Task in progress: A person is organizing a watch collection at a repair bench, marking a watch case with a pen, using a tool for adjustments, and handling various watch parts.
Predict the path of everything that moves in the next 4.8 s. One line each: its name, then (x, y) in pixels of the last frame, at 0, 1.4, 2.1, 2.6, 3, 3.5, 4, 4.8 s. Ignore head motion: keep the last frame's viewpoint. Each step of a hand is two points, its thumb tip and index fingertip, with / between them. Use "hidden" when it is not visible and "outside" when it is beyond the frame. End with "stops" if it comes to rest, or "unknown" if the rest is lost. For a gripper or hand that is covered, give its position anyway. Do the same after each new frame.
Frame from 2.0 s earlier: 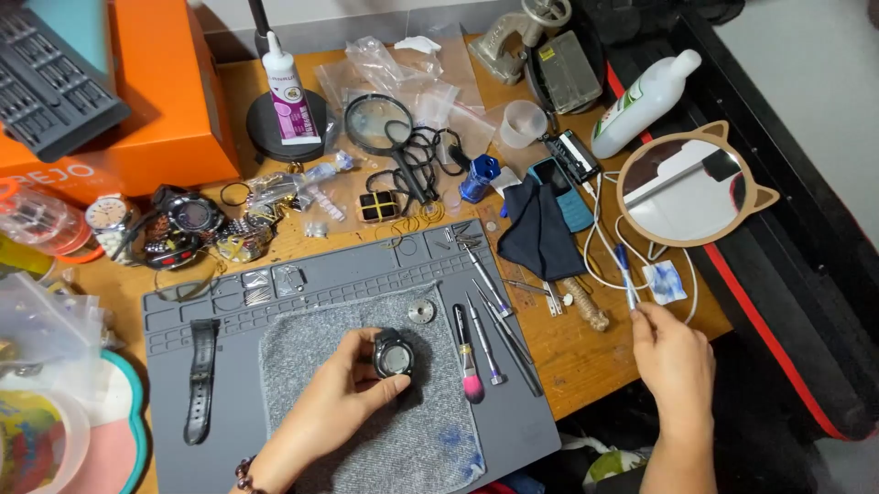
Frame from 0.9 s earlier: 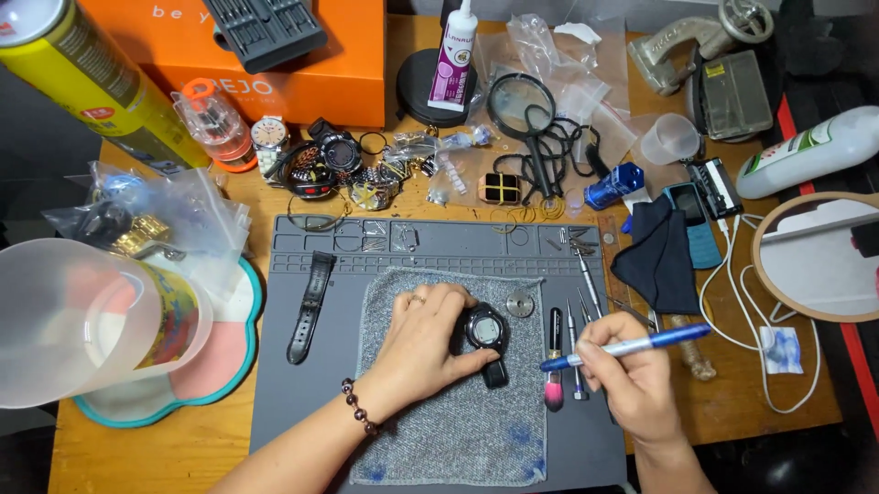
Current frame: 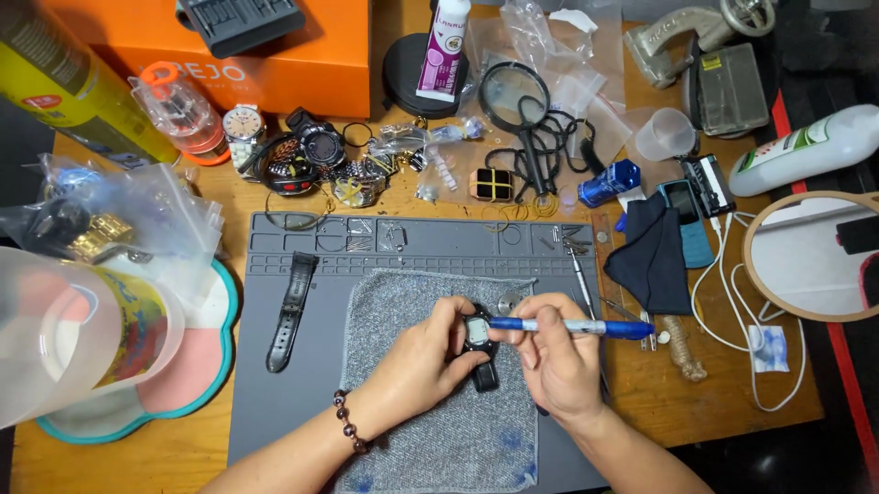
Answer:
blue and white marker pen: (566, 327) (544, 335) (550, 359) (543, 368) (536, 369) (537, 367) (557, 352) (546, 368)
right hand: (544, 312)/(526, 315) (498, 335)/(498, 352) (506, 323)/(499, 327) (497, 328)/(501, 339) (486, 328)/(496, 344) (486, 327)/(496, 343) (505, 324)/(506, 330) (497, 325)/(503, 342)

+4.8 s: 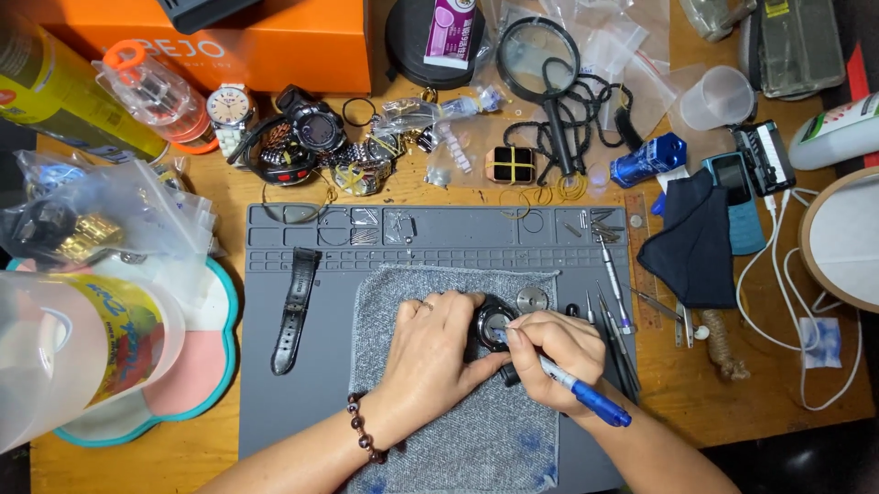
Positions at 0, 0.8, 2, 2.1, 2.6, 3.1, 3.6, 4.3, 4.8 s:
blue and white marker pen: (569, 380) (562, 374) (570, 369) (570, 368) (571, 365) (575, 380) (570, 381) (574, 376) (583, 369)
right hand: (514, 332)/(521, 348) (505, 329)/(512, 340) (517, 321)/(522, 335) (517, 321)/(522, 335) (520, 320)/(524, 335) (526, 331)/(531, 350) (516, 331)/(524, 350) (523, 328)/(532, 350) (536, 324)/(537, 344)

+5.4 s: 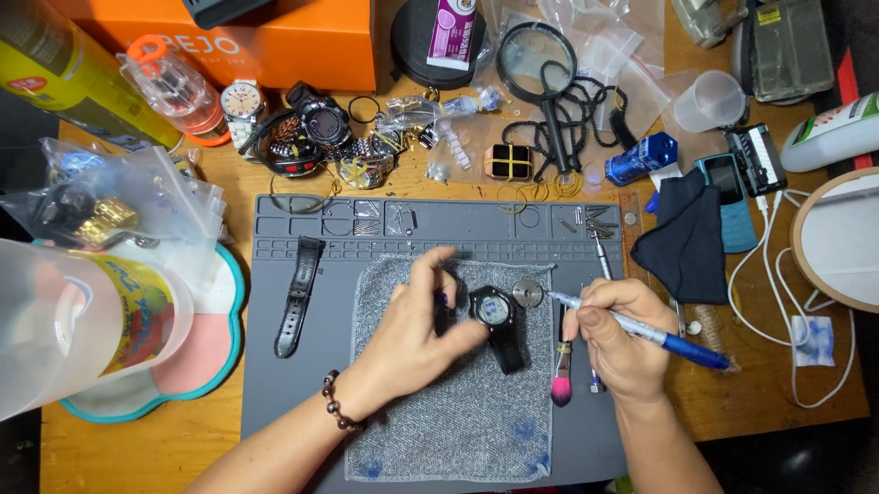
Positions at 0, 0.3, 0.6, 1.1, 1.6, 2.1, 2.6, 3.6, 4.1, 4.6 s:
black digital watch: (493, 312) (495, 329) (495, 329) (465, 348) (463, 342) (476, 333) (493, 301) (503, 289) (505, 301) (497, 298)
blue and white marker pen: (639, 329) (634, 424) (597, 489) outside (692, 425) (691, 417) stops
yellow rubber band: hidden hidden hidden hidden hidden hidden (593, 199) (594, 235) (518, 294) hidden
left hand: (485, 331)/(448, 257) (430, 355)/(510, 309) (494, 429)/(526, 343) (454, 362)/(447, 385) (460, 362)/(422, 353) (467, 374)/(439, 334) (486, 312)/(500, 312) (502, 310)/(507, 286) (505, 331)/(511, 297) (502, 325)/(505, 296)
right hand: (585, 302)/(584, 307) (560, 410)/(551, 386) (522, 448)/(523, 426) (644, 460)/(648, 451) (673, 370)/(661, 349) (517, 342)/(499, 317) (606, 207)/(597, 201) (612, 207)/(612, 205) (525, 305)/(508, 272) outside

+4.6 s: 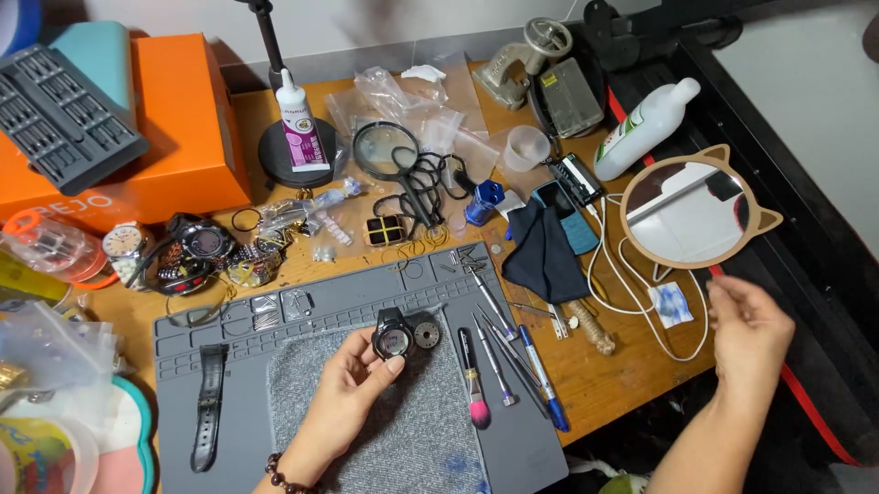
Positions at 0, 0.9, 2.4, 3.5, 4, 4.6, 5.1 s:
black digital watch: (393, 340) (392, 340) (328, 321) (396, 363) (322, 319) (370, 361) (400, 379)
yellow rubber band: hidden hidden (377, 320) (397, 362) (364, 330) (367, 359) (399, 370)
left hand: (399, 362)/(399, 337) (398, 362)/(399, 343) (327, 347)/(329, 314) (381, 389)/(384, 362) (317, 345)/(318, 307) (369, 366)/(368, 374) (390, 391)/(395, 346)
right hand: (712, 288)/(717, 277) (721, 288)/(713, 276) (424, 332)/(404, 325) (404, 395)/(401, 355) (402, 340)/(384, 307) (392, 371)/(363, 355) (411, 390)/(364, 367)

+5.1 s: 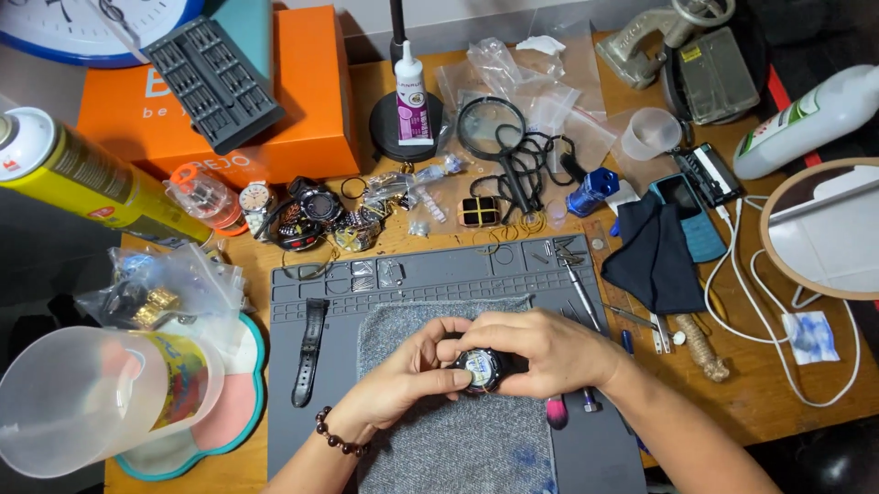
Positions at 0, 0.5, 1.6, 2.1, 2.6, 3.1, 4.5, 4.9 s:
black digital watch: (479, 368) (480, 349) (416, 296) (417, 303) (479, 334) (476, 320) (428, 296) (438, 302)
blue and white marker pen: (628, 343) (628, 343) (628, 343) (628, 343) (628, 343) (628, 343) (632, 321) hidden
yellow rubber band: (479, 360) (481, 351) (470, 308) (469, 299) (495, 344) (475, 324) (432, 287) (443, 290)
left hand: (468, 377)/(476, 333) (473, 364)/(490, 351) (421, 315)/(425, 308) (424, 321)/(426, 298) (469, 358)/(471, 327) (458, 342)/(463, 315) (427, 318)/(435, 296) (436, 322)/(447, 310)
right hand: (488, 380)/(447, 351) (508, 364)/(474, 325) (563, 328)/(579, 352) (609, 252)/(529, 275) (614, 293)/(488, 295) (494, 363)/(489, 362) (640, 350)/(639, 326) (573, 222)/(569, 221)

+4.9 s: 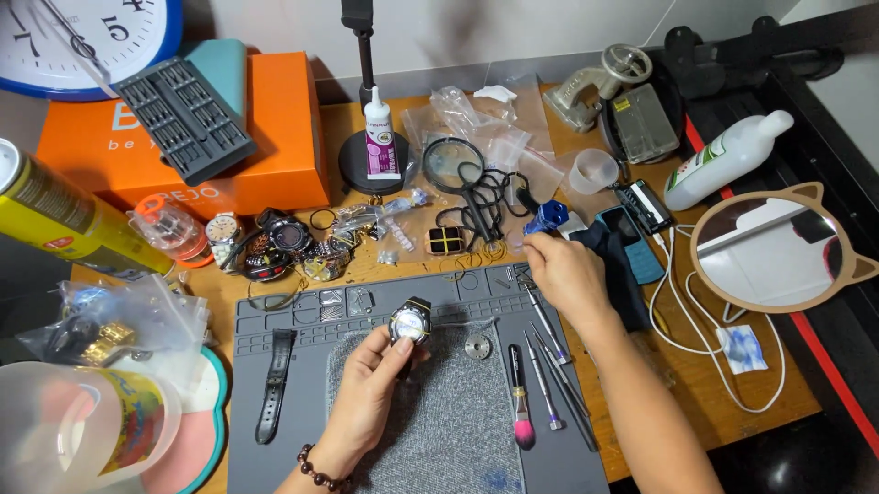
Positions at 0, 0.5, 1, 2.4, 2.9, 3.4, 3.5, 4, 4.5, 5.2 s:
black digital watch: (409, 322) (423, 332) (437, 333) (461, 366) (450, 338) (407, 310) (404, 309) (437, 347) (469, 386) (440, 335)
yellow rubber band: (415, 312) (428, 320) (438, 320) hidden hidden hidden hidden hidden hidden hidden
yellow rubber band: hidden (515, 245) (511, 275) (462, 366) (460, 351) (434, 317) (429, 321) (438, 343) (463, 394) (458, 361)
left hand: (408, 342)/(418, 330) (421, 352)/(429, 342) (434, 364)/(441, 343) (449, 388)/(453, 391) (437, 370)/(450, 362) (401, 334)/(404, 341) (396, 333)/(401, 335) (433, 359)/(424, 376) (448, 403)/(449, 413) (434, 368)/(441, 362)
right hand: (532, 248)/(528, 247) (516, 246)/(520, 243) (523, 264)/(522, 270) (457, 385)/(432, 355) (473, 363)/(478, 345) (468, 338)/(452, 286) (463, 334)/(440, 294) (472, 344)/(430, 347) (463, 415)/(442, 367) (475, 372)/(478, 371)

